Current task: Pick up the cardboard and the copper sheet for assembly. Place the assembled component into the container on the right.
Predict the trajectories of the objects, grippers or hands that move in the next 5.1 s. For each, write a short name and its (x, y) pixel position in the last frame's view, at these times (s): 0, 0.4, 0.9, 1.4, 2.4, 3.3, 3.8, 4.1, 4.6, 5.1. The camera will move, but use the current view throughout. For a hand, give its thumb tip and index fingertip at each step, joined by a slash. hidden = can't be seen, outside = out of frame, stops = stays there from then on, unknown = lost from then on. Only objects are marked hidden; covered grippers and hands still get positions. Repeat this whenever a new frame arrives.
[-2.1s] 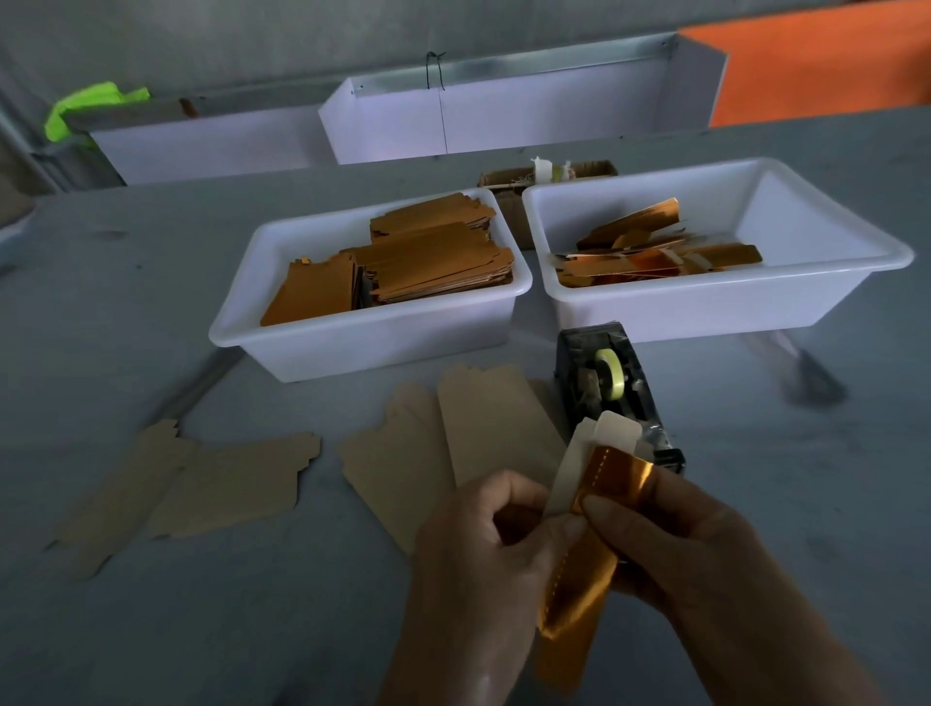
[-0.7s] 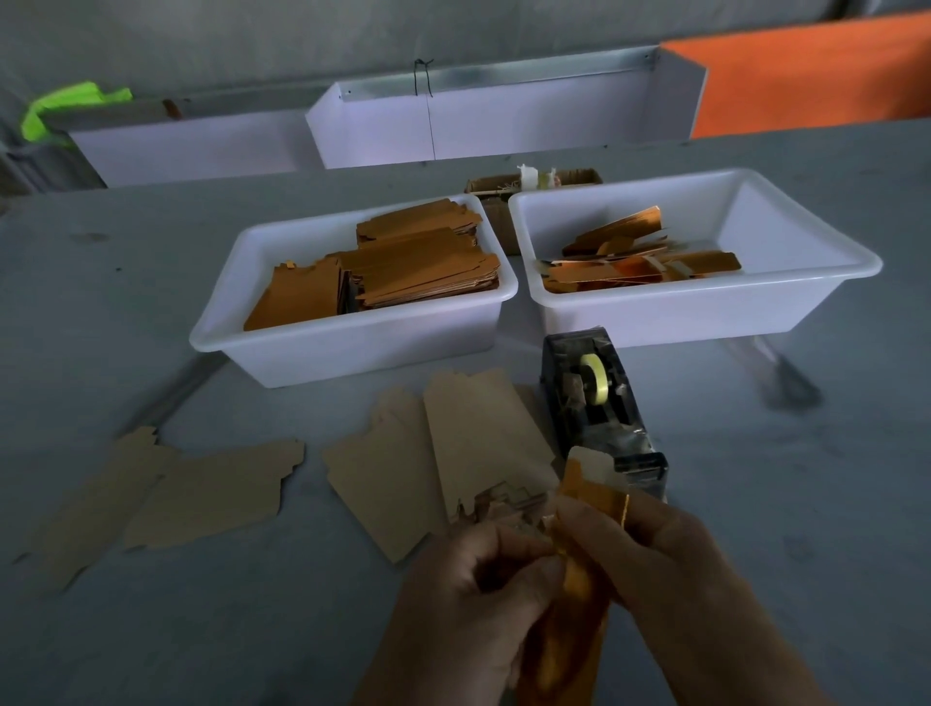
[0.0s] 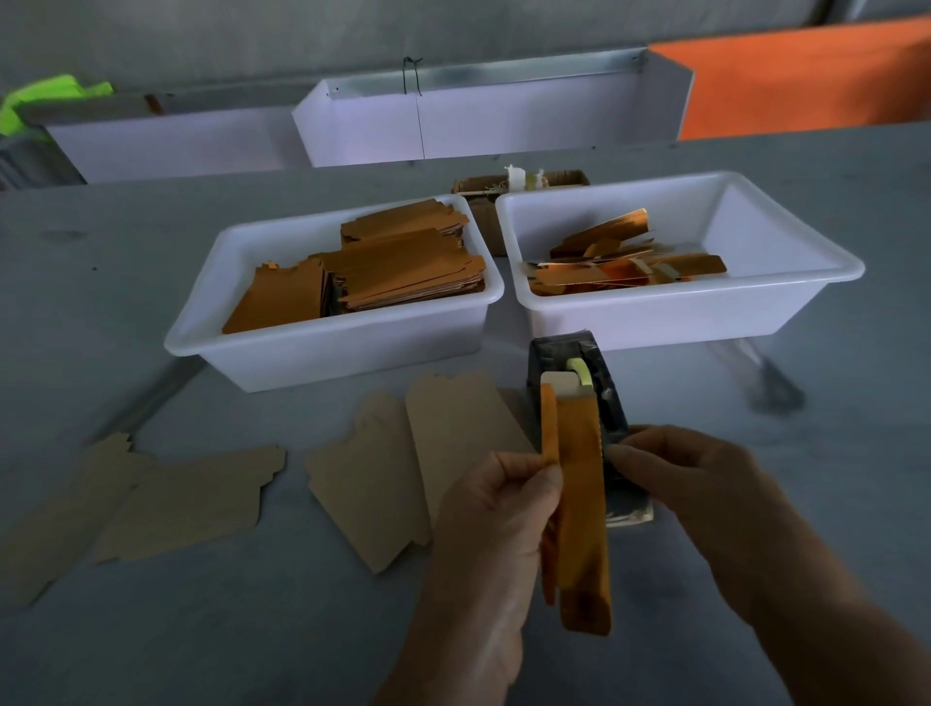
copper foil cardboard sleeve: (577, 502) (594, 507) (594, 504) (614, 502) (584, 514) (592, 511) (600, 502) (589, 512) (588, 266) (590, 278)
left hand: (551, 461)/(568, 478) (570, 467)/(585, 484) (576, 465)/(589, 481) (600, 451)/(610, 461) (594, 492)/(595, 478) (577, 475)/(603, 487) (581, 501)/(609, 496) (568, 498)/(550, 450) (510, 543)/(509, 511) (460, 515)/(484, 515)
right hand: (603, 449)/(597, 458) (628, 441)/(607, 459) (610, 489)/(617, 505) (614, 488)/(622, 505) (590, 502)/(578, 464) (580, 503)/(586, 428) (565, 494)/(607, 422) (560, 536)/(576, 487) (630, 266)/(632, 254) (523, 517)/(519, 514)

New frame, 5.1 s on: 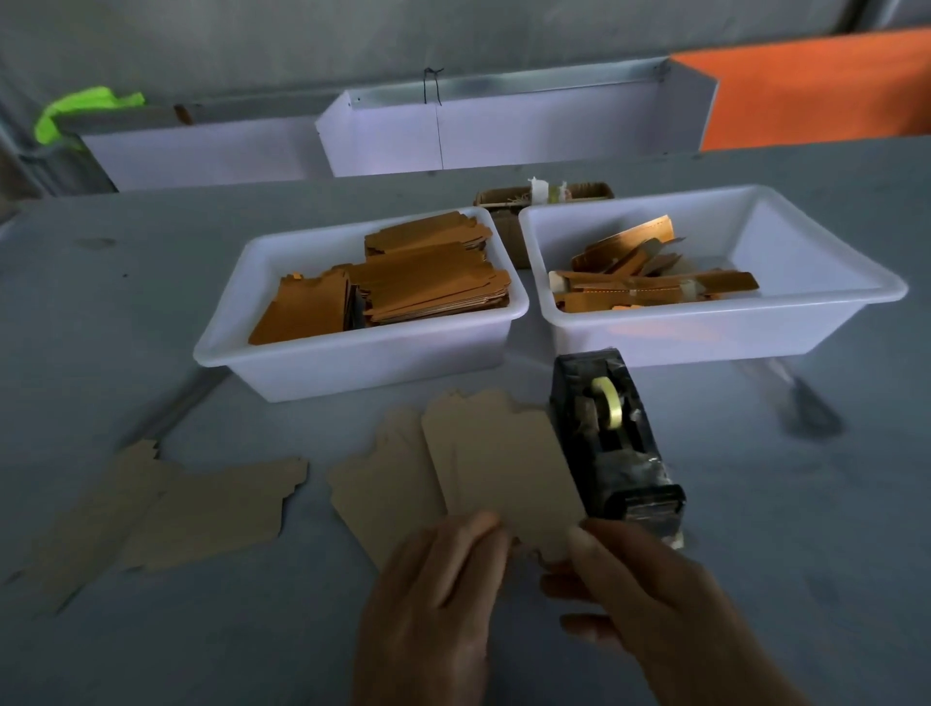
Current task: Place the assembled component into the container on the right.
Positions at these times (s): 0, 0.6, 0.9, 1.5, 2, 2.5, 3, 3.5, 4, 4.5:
copper foil cardboard sleeve: (503, 475) (525, 492) (524, 486) (551, 467) (524, 518) (527, 515) (529, 545) (568, 580) (584, 533) (590, 563)
flat brown cardboard blank: hidden hidden hidden (518, 603) (387, 678) stops
left hand: (487, 540)/(509, 538) (491, 492)/(483, 505) (470, 462)/(465, 500) (524, 510)/(524, 515) (557, 514)/(536, 479) (552, 518)/(558, 502) (539, 521)/(558, 531) (573, 539)/(590, 544) (558, 577)/(543, 539) (594, 609)/(605, 553)
right hand: (553, 544)/(546, 539) (541, 530)/(543, 559) (552, 526)/(550, 564) (587, 586)/(558, 525) (563, 594)/(546, 566) (517, 584)/(541, 507) (548, 592)/(555, 489) (572, 549)/(544, 509) (556, 531)/(543, 517) (588, 550)/(565, 500)

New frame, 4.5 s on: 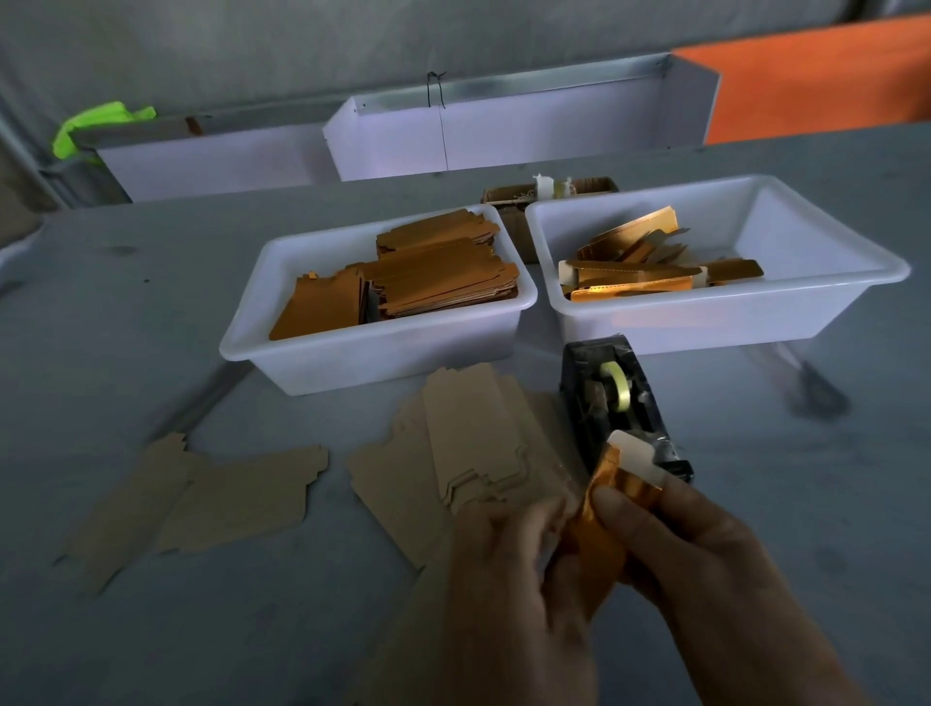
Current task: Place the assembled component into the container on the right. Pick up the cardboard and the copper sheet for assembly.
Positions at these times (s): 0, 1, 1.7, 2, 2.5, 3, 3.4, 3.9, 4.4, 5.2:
copper foil cardboard sleeve: (602, 531) (596, 525) (610, 504) (618, 495) (622, 483) (634, 487) (627, 500) (614, 522) (617, 515) (610, 512)
left hand: (608, 575)/(616, 522) (570, 485)/(585, 507) (587, 471)/(605, 487) (596, 463)/(609, 480) (602, 455)/(612, 473) (620, 445)/(628, 454) (617, 470)/(627, 471) (616, 505)/(629, 489) (638, 492)/(643, 486) (599, 488)/(603, 462)
right hand: (600, 515)/(577, 471) (725, 411)/(707, 411) (639, 457)/(634, 473) (653, 459)/(630, 463) (652, 496)/(652, 515) (663, 502)/(668, 517) (735, 554)/(673, 518) (652, 528)/(601, 421) (604, 491)/(617, 424) (593, 525)/(608, 466)

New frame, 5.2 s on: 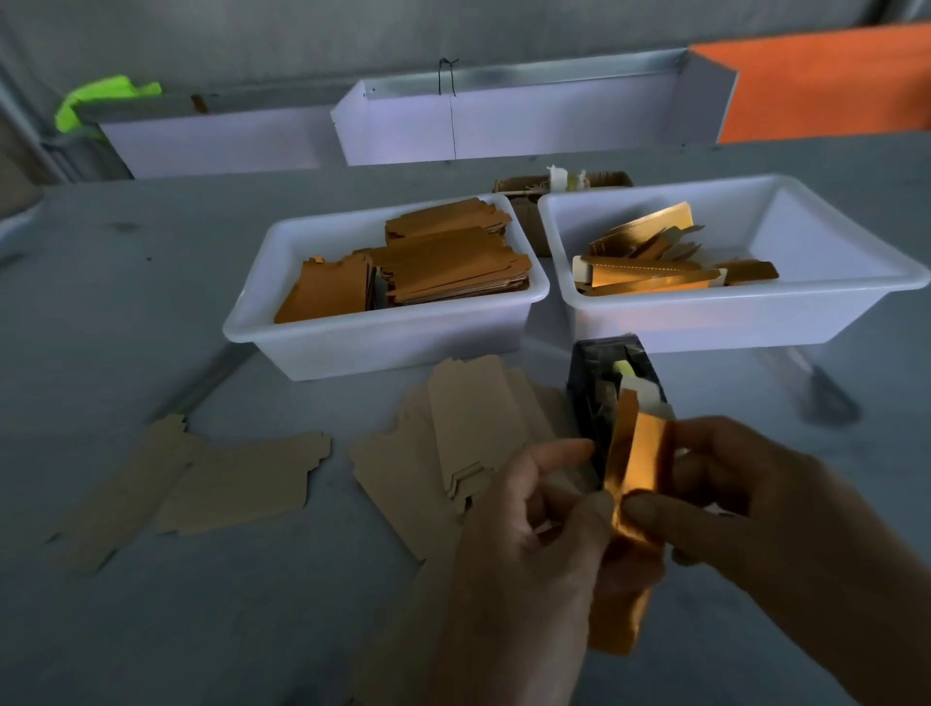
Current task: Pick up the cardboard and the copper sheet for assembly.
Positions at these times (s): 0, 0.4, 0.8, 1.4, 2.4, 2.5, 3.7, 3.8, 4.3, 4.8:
copper foil cardboard sleeve: (630, 512) (649, 267) (648, 277) stops
copper foil cardboard sleeve: (476, 415) (479, 418) (483, 436) (522, 466) (552, 468) (557, 474) (554, 485) (553, 504) (586, 568) (590, 536)
left hand: (612, 487)/(619, 460) (539, 444)/(503, 385) (515, 498)/(514, 505) (507, 474)/(477, 451) (530, 465)/(531, 497) (549, 486)/(546, 504) (593, 469)/(607, 510) (569, 481)/(591, 508) (591, 530)/(583, 530) (549, 514)/(577, 519)
right hand: (607, 524)/(622, 465) (671, 251)/(671, 246) (568, 452)/(559, 442) (549, 500)/(549, 531) (585, 528)/(558, 505) (584, 552)/(561, 509) (572, 534)/(567, 485) (568, 542)/(563, 495) (612, 542)/(578, 524) (587, 517)/(569, 508)

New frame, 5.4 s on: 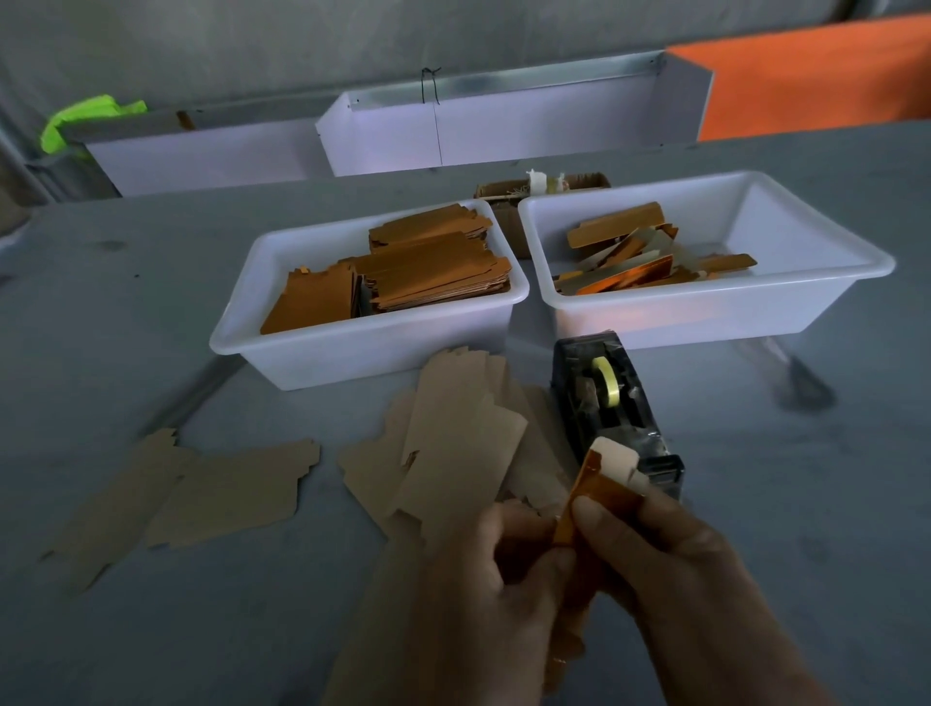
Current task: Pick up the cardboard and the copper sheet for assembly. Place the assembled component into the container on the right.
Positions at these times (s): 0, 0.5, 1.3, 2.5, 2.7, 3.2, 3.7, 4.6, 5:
copper foil cardboard sleeve: (585, 550) (538, 505) (612, 477) (629, 475) (620, 493) (618, 505) (623, 509) (633, 465) (631, 279)
copper foil cardboard sleeve: (461, 473) (461, 473) (461, 473) (461, 473) (461, 473) (461, 473) (461, 473) (461, 473) (447, 457)
left hand: (579, 545)/(578, 528) (531, 488)/(539, 499) (593, 461)/(605, 475) (618, 443)/(617, 447) (611, 466)/(614, 469) (619, 491)/(615, 482) (617, 491)/(629, 485) (611, 476)/(614, 445) (509, 464)/(471, 423)
right hand: (576, 529)/(557, 495) (662, 447)/(647, 457) (662, 437)/(635, 446) (658, 484)/(663, 499) (699, 478)/(701, 468) (653, 523)/(606, 480) (607, 498)/(621, 382) (617, 517)/(621, 414) (630, 271)/(635, 256)

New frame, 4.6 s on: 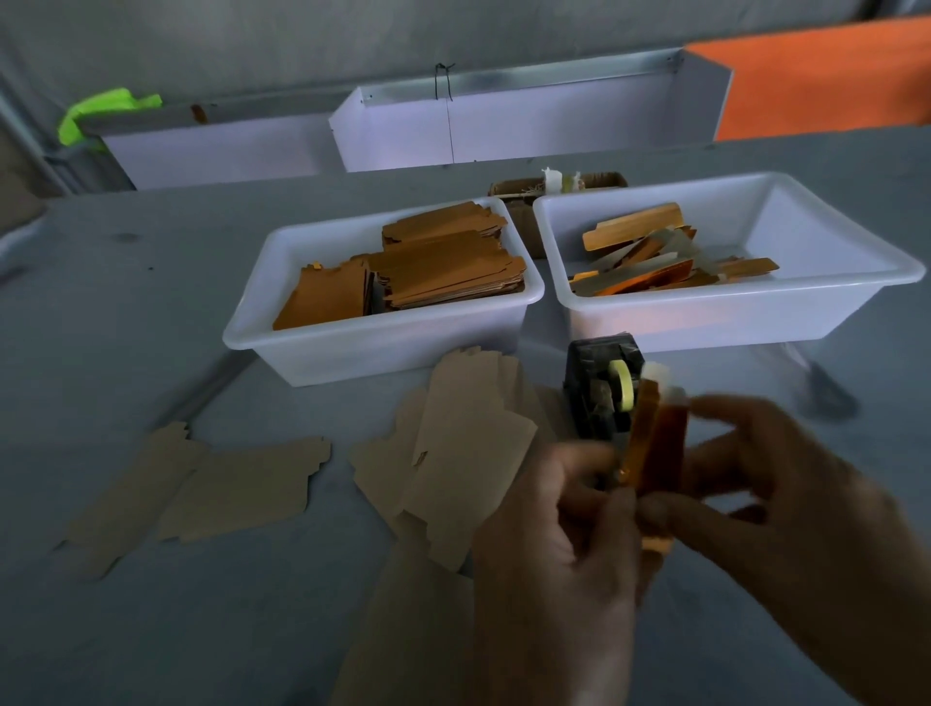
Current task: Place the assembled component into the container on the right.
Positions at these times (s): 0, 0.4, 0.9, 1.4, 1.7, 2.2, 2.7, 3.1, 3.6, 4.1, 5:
copper foil cardboard sleeve: (650, 473) (649, 282) (639, 277) stops
copper foil cardboard sleeve: (468, 477) (466, 462) (468, 460) (553, 457) (554, 474) (553, 470) (581, 451) (606, 476) (623, 515) (616, 521) (604, 525)
left hand: (629, 484)/(635, 453) (523, 468)/(484, 425) (496, 558)/(489, 532) (520, 462)/(479, 409) (558, 484)/(544, 469) (554, 468)/(552, 463) (588, 469)/(585, 487) (626, 521)/(639, 526) (639, 525)/(645, 522) (601, 479)/(604, 436) (592, 516)/(593, 510)
right hand: (639, 529)/(641, 422) (649, 274)/(655, 258) (548, 439)/(533, 422) (577, 493)/(553, 488) (578, 506)/(554, 498) (581, 501)/(562, 498) (598, 467)/(591, 512) (598, 489)/(601, 468) (623, 489)/(613, 479) (604, 478)/(592, 462) (600, 467)/(591, 490)

